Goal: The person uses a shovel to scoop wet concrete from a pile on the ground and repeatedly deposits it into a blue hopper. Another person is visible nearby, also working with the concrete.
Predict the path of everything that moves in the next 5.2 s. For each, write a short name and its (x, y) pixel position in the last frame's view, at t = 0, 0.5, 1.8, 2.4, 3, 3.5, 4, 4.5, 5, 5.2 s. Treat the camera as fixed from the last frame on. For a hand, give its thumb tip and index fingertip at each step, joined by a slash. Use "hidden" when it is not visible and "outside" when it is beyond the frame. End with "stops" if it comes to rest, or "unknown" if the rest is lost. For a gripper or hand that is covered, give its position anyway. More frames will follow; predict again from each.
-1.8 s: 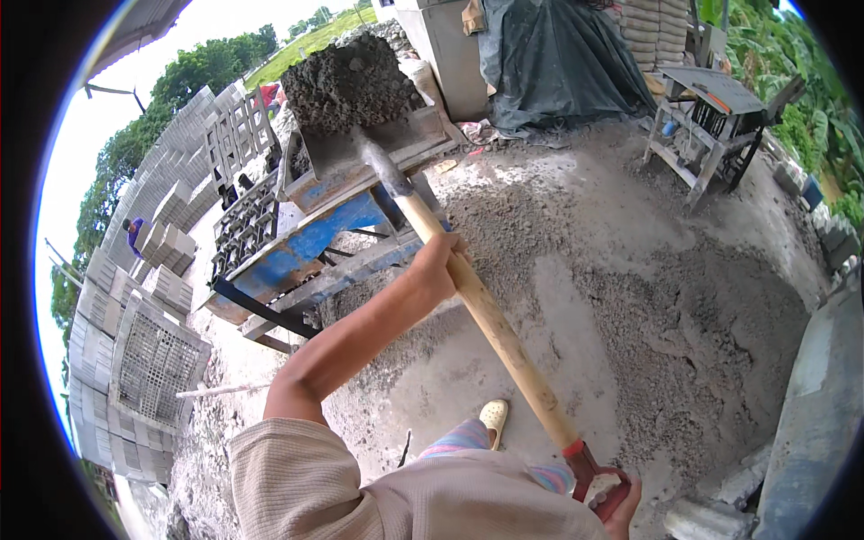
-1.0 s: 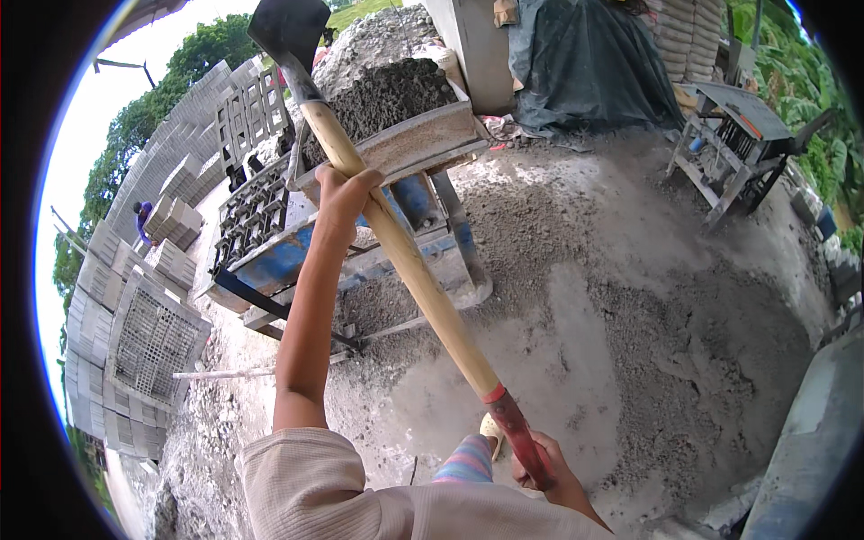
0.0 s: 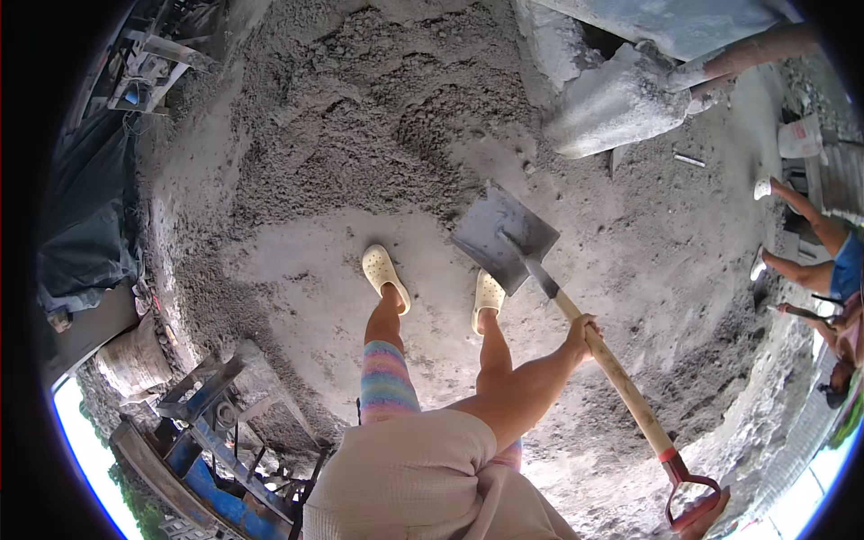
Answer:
shovel with wooden shaft and red D-grip: (601, 354) (507, 256) (224, 497) (218, 529) (152, 474) (557, 321) (434, 195) (420, 267) (502, 363) (446, 384)
left hand: (594, 315)/(589, 324) (490, 224)/(486, 229) (205, 495)/(208, 494) (203, 511)/(208, 517) (109, 456)/(116, 460) (531, 279)/(527, 286) (419, 186)/(419, 190) (399, 244)/(399, 249) (526, 349)/(523, 355) (470, 372)/(472, 377)
right hand: (729, 492)/(710, 496) (653, 342)/(640, 356) (342, 419)/(343, 434) (298, 516)/(301, 513) (303, 382)/(313, 407) (737, 417)/(720, 425) (652, 180)/(648, 211) (600, 317)/(586, 335) (627, 400)/(610, 405) (568, 422)/(553, 421)

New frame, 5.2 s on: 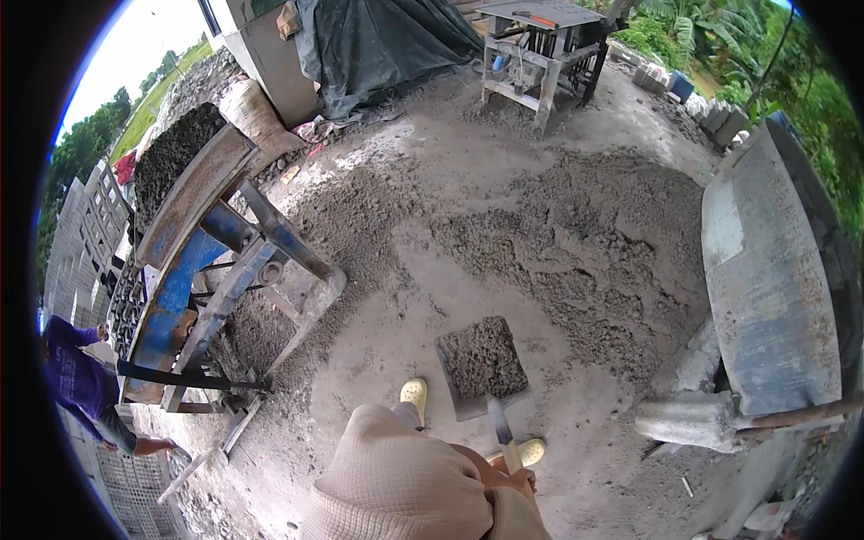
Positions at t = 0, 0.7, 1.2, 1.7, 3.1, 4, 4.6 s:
shovel with wooden shaft and red D-grip: (518, 472) (271, 162) (225, 168) (523, 336) (616, 378) (601, 378) (715, 375)
left hand: (533, 479)/(531, 482) (273, 104)/(268, 113) (241, 89)/(237, 102) (481, 215)/(486, 232) (586, 343)/(582, 347) (577, 339)/(572, 343) (677, 531)/(677, 531)
right hand: (584, 537)/(566, 536) (508, 418)/(495, 397) (469, 495)/(489, 447) outside (661, 454)/(677, 457) (641, 456)/(662, 456) (712, 388)/(723, 403)

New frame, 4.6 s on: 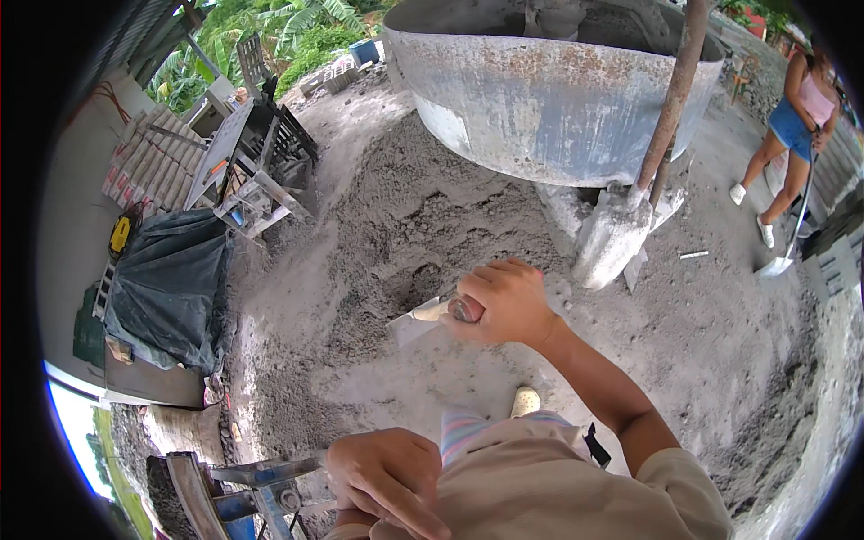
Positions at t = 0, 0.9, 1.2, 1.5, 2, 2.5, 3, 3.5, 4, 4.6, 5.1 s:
shovel with wooden shaft and red D-grip: (435, 312) (352, 322) (327, 323) (303, 320) (263, 345) (258, 349) (272, 314) (197, 327) (181, 309) (166, 315) (171, 353)
left hand: (410, 523)/(426, 519) (237, 472)/(244, 463) (204, 451)/(203, 451) (190, 437)/(191, 440) (220, 470)/(227, 473) (337, 395)/(337, 389) (357, 386)/(362, 388) (338, 444)/(341, 443) (231, 369)/(238, 367) (195, 343)/(196, 342) (208, 374)/(207, 370)
right hand: (452, 317)/(483, 308) (359, 287)/(384, 286) (339, 293)/(360, 291) (323, 299)/(336, 294) (279, 333)/(280, 331) (259, 327)/(265, 309) (282, 291)/(301, 267) (160, 270)/(171, 267) (105, 245)/(105, 246) (134, 225)/(129, 230) (130, 319)/(134, 322)

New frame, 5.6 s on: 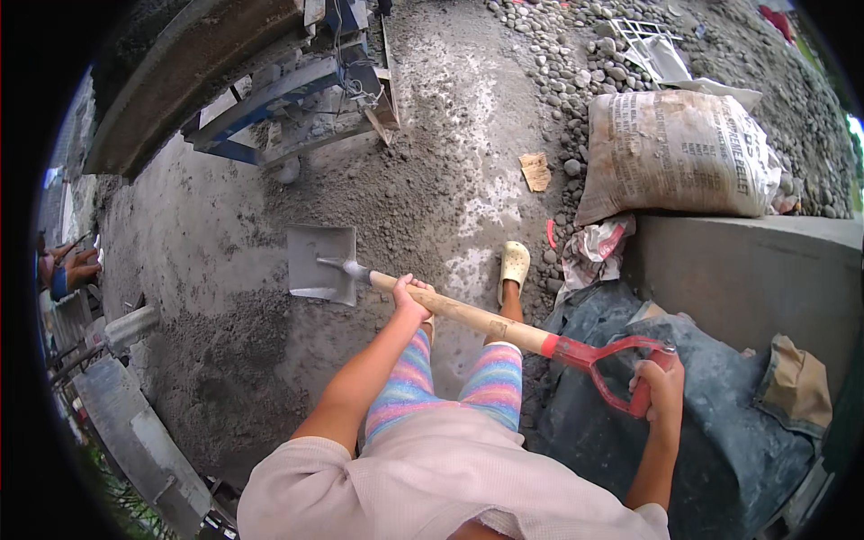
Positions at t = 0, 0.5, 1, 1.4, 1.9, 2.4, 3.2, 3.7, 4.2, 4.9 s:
shovel with wooden shaft and red D-grip: (452, 309) (622, 186) (517, 175) (384, 265) (322, 306) (474, 271) (374, 367) (364, 376) (327, 484) (316, 479)
left hand: (412, 273)/(413, 282) (591, 173)/(593, 180) (490, 168)/(492, 173) (361, 251)/(362, 254) (302, 294)/(305, 297) (423, 255)/(428, 260) (373, 315)/(381, 313) (364, 317)/(374, 316) (252, 403)/(258, 402) unknown
right hand: (647, 364)/(651, 354) (787, 213)/(784, 209) (676, 154)/(678, 160) (523, 271)/(519, 265) (455, 293)/(463, 285) (689, 230)/(685, 207) (406, 440)/(413, 402) (377, 460)/(378, 429) (353, 473)/(350, 459) (325, 464)/(323, 443)

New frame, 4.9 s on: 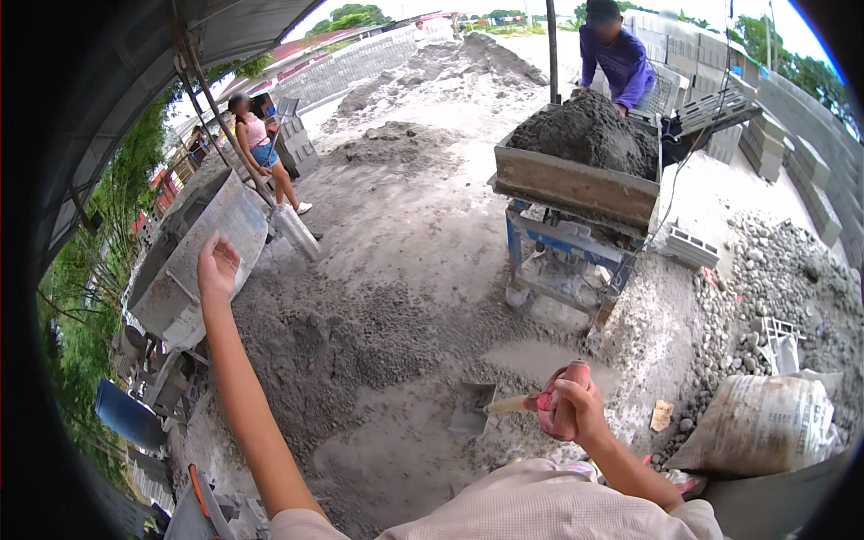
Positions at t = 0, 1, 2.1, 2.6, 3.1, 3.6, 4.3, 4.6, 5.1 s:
shovel with wooden shaft and red D-grip: (510, 405) (513, 390) (566, 428) (638, 494) (640, 455) (502, 400) (652, 500) (575, 484) (513, 448)
left hand: (215, 234)/(219, 240) (489, 383)/(502, 381) (532, 409)/(546, 413) (626, 480)/(623, 486) (631, 444)/(630, 449) (488, 383)/(483, 387) (648, 489)/(646, 495) (569, 469)/(567, 474) (499, 427)/(497, 432)
right hand: (562, 385)/(560, 381) (644, 189)/(657, 201) (723, 424)/(710, 430) (751, 528)/(747, 529) (744, 474)/(737, 476) (602, 470)/(604, 470) (764, 516)/(761, 516) (673, 532)/(671, 535) (613, 521)/(614, 519)

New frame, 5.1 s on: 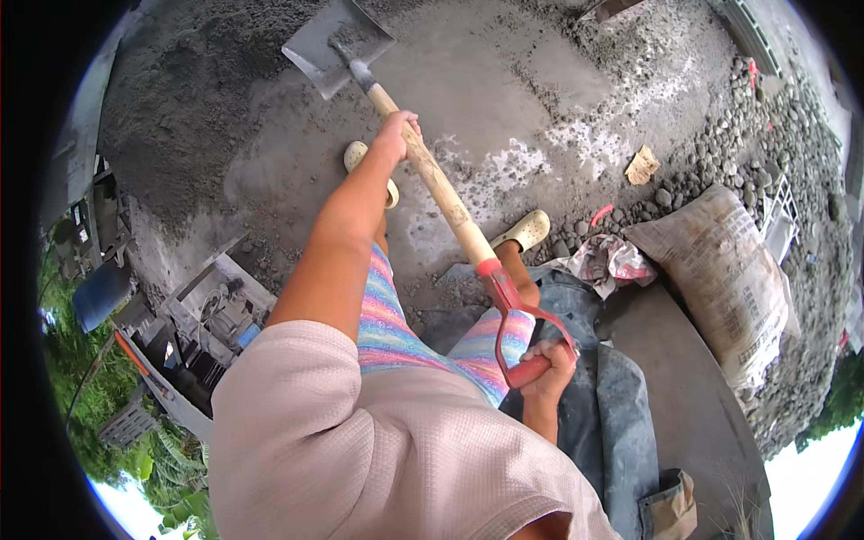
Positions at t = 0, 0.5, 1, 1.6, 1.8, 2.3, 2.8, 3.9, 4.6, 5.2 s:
shovel with wooden shaft and red D-grip: (424, 165) (571, 333) (550, 309) (496, 271) (557, 331) (488, 247) (306, 124) outside (518, 181) (592, 242)
left hand: (414, 118)/(410, 125) (570, 304)/(566, 309) (543, 276)/(538, 281) (496, 236)/(492, 241) (556, 297)/(553, 302) (486, 217)/(484, 223) (331, 91)/(326, 95) outside (527, 151)/(522, 154) (596, 214)/(592, 215)
right hand: (550, 351)/(552, 346) (649, 479)/(648, 476) (640, 469)/(633, 473) (595, 439)/(596, 435) (632, 483)/(629, 481) (600, 412)/(597, 412) (396, 336)/(399, 331) (539, 64)/(535, 64) (573, 408)/(573, 405) (629, 429)/(625, 423)

